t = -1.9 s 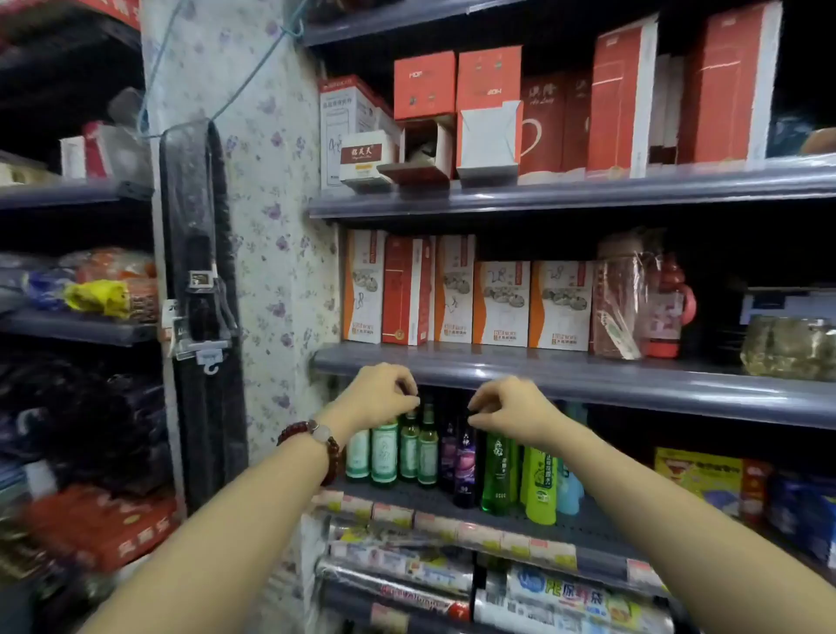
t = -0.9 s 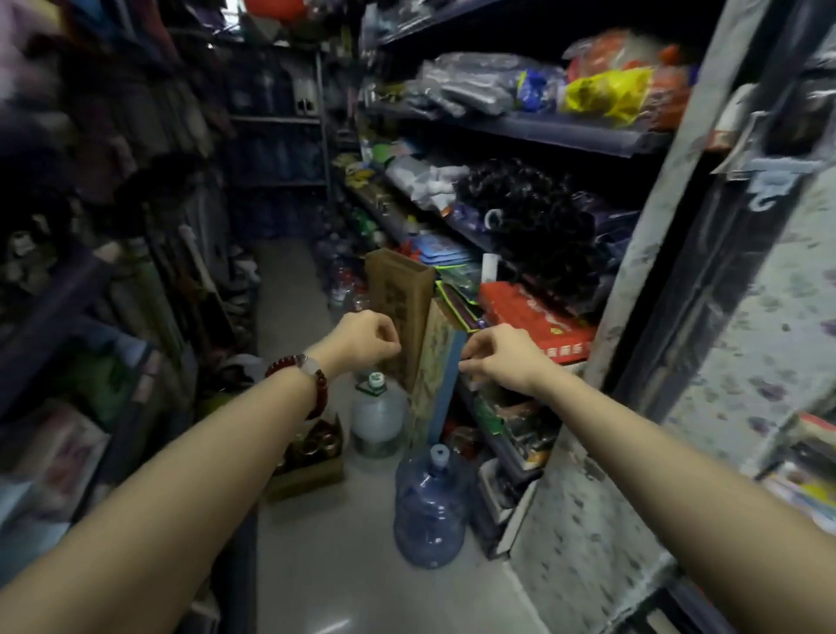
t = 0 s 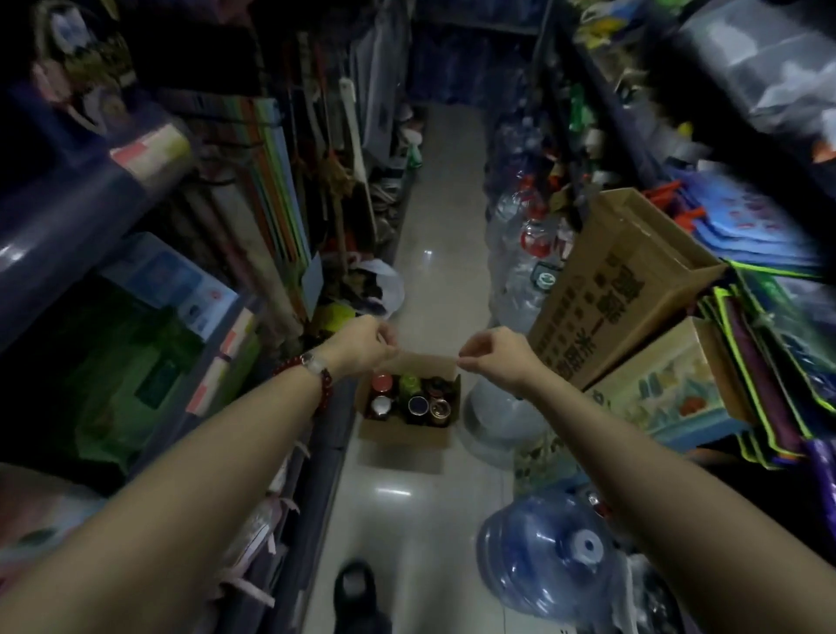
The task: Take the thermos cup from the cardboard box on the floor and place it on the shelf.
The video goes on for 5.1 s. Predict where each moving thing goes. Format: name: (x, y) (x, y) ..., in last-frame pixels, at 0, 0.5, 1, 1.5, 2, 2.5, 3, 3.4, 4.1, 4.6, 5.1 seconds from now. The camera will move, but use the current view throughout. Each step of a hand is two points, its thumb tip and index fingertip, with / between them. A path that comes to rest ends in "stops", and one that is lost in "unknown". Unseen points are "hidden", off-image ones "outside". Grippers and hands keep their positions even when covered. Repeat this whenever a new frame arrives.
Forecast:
open cardboard box: (408, 403) (408, 403) (408, 403) (409, 407) (410, 413) (413, 396) (422, 352) (460, 366) (581, 497) outside outside
red bottle with black label: (381, 384) (381, 384) (381, 384) (381, 384) (383, 385) (387, 364) (396, 307) (445, 305) (610, 412) outside outside
lime green sports bottle: (409, 387) (409, 387) (409, 387) (409, 387) (409, 388) (412, 365) (425, 314) (476, 324) (634, 468) outside outside
clear glass bottle with silver lid: (380, 407) (380, 407) (380, 407) (380, 407) (381, 409) (382, 385) (387, 329) (426, 325) (562, 421) (609, 619) outside
dark navy thermos: (418, 407) (418, 407) (418, 407) (418, 407) (418, 406) (423, 384) (436, 336) (473, 354) (602, 509) outside outside
gold thermos: (440, 410) (440, 410) (440, 410) (440, 410) (441, 410) (446, 392) (463, 351) (500, 384) (614, 581) outside outside
clear bottle with black and orange lid: (438, 388) (438, 388) (438, 388) (438, 388) (437, 387) (442, 367) (463, 323) (514, 350) (672, 550) outside outside
left hand: (397, 349)/(396, 350) (406, 296)/(407, 302) (391, 352)/(388, 351) (373, 379)/(361, 371) (369, 384)/(367, 377) (371, 359)/(369, 352) (378, 298)/(380, 286) (427, 290)/(426, 287) (595, 376)/(611, 373) (703, 625)/outside outside
right hand: (455, 359)/(459, 354) (442, 303)/(443, 304) (439, 363)/(450, 360) (446, 387)/(458, 389) (454, 391)/(457, 389) (462, 371)/(463, 369) (488, 327)/(490, 327) (543, 364)/(551, 364) (712, 616)/(720, 616) outside outside

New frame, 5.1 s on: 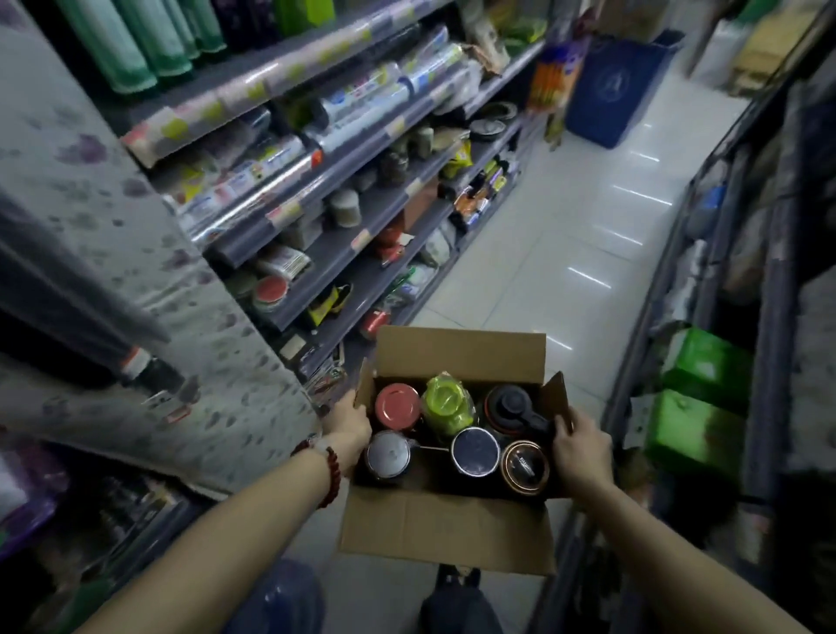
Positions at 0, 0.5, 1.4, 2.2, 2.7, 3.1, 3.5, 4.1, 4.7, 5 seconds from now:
open cardboard box: (455, 450) (506, 331) (493, 224) (472, 294) (461, 382) (460, 441) (466, 477) (468, 479) (472, 476) (474, 476)
red bottle with black label: (397, 408) (467, 290) (459, 211) (465, 312) (478, 419) (485, 478) (491, 512) stops
lime green sports bottle: (447, 405) (505, 288) (477, 197) (449, 290) (447, 399) (455, 465) (464, 501) stops
clear glass bottle with silver lid: (388, 455) (456, 329) (476, 232) (493, 311) (498, 397) (498, 452) (501, 486) stops
dark navy thermos: (474, 456) (523, 334) (503, 214) (468, 280) (450, 371) (450, 434) (457, 471) (458, 468) (465, 462) (465, 462)
gold thermos: (524, 468) (565, 339) (526, 202) (471, 255) (436, 341) (432, 409) (441, 448) stops
clear bottle with black and orange lid: (509, 410) (554, 294) (502, 185) (439, 264) (414, 371) (418, 440) (429, 479) stops
left hand: (359, 402)/(363, 391) (438, 284)/(429, 277) (445, 225)/(431, 232) (469, 325)/(456, 345) (504, 435)/(495, 459) (512, 489)/(508, 510) (514, 521)/(510, 536) (517, 520)/(516, 533) (505, 510)/(505, 533) (489, 498)/(488, 521)
right hand: (559, 416)/(555, 410) (594, 292)/(589, 294) (527, 171)/(518, 172) (444, 229)/(435, 235) (402, 331)/(395, 341) (400, 410)/(394, 420) (412, 454)/(406, 463) (416, 457)/(412, 460) (437, 468)/(412, 476) (483, 488)/(462, 506)

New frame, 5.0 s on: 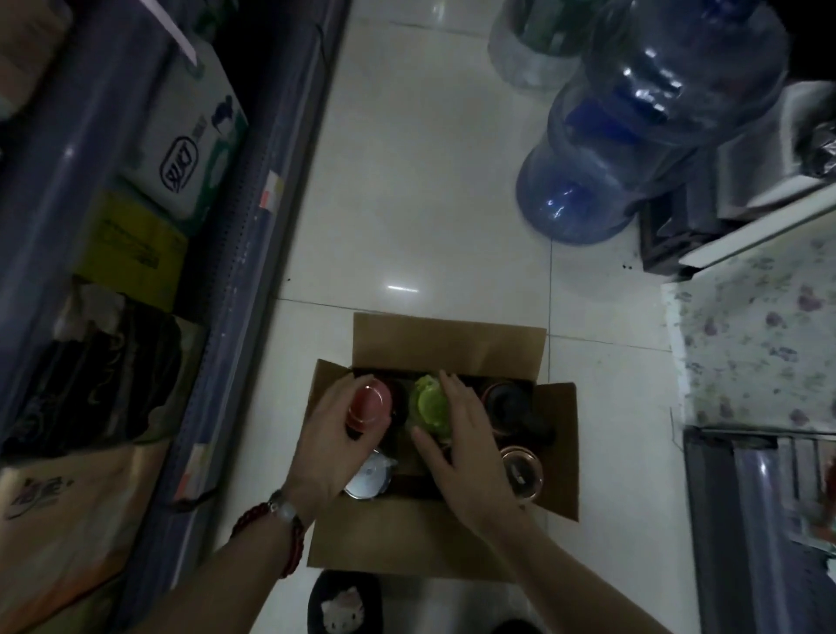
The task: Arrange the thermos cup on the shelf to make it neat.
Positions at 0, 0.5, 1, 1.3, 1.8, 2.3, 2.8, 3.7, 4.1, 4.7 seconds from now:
red bottle with black label: (368, 404) (374, 400) (372, 394) (377, 364) hidden hidden hidden hidden hidden hidden
lime green sports bottle: (430, 405) (430, 397) (444, 401) (491, 378) hidden hidden hidden hidden hidden hidden
left hand: (389, 418)/(376, 375) (399, 431)/(370, 361) (398, 419)/(368, 349) (414, 384)/(355, 319) unknown
right hand: (413, 428)/(442, 370) (413, 407)/(436, 363) (418, 417)/(460, 362) (466, 384)/(526, 341) unknown

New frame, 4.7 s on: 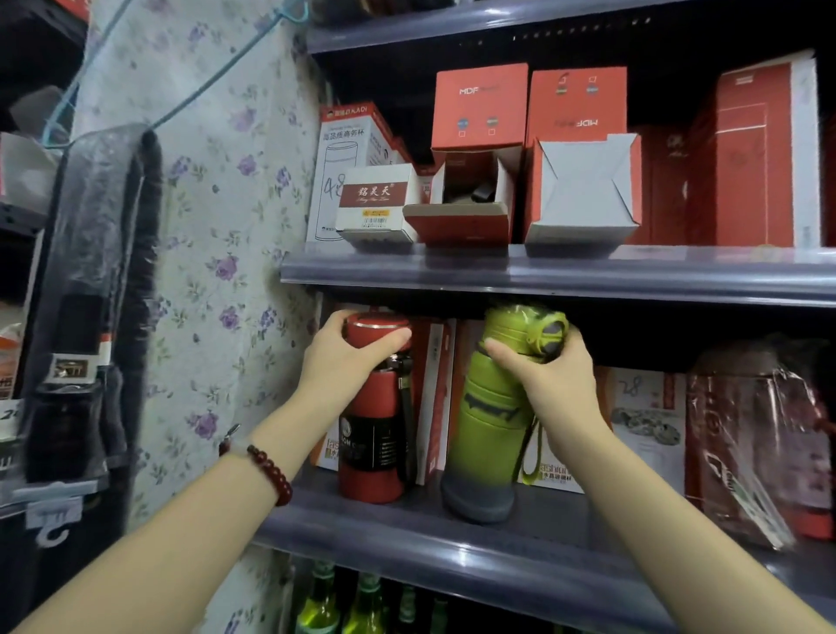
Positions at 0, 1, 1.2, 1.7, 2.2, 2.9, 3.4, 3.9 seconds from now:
red bottle with black label: (375, 409) (337, 409) (338, 407) stops
lime green sports bottle: (499, 412) (412, 407) (411, 402) (421, 401) stops
left hand: (409, 331)/(377, 313) (372, 344)/(346, 327) (354, 357)/(320, 323) (270, 558)/(260, 545) unknown
right hand: (481, 336)/(523, 321) (391, 339)/(442, 327) (406, 386)/(466, 343) (357, 584)/(360, 538) unknown

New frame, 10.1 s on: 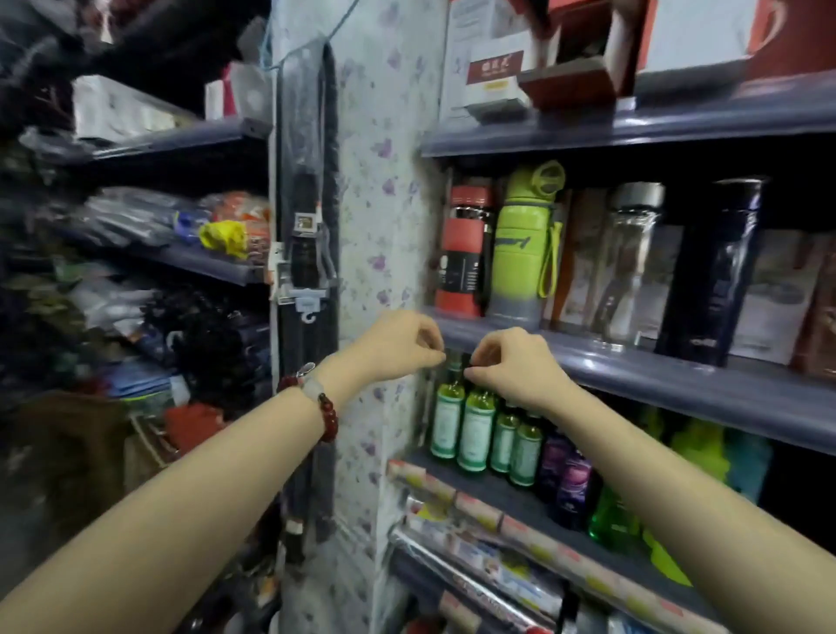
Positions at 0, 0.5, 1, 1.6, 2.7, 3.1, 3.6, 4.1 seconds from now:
left hand: (443, 359)/(442, 356) (161, 564)/(161, 558) outside outside outside outside outside outside
right hand: (467, 373)/(472, 371) (182, 591)/(200, 584) outside outside outside outside outside outside

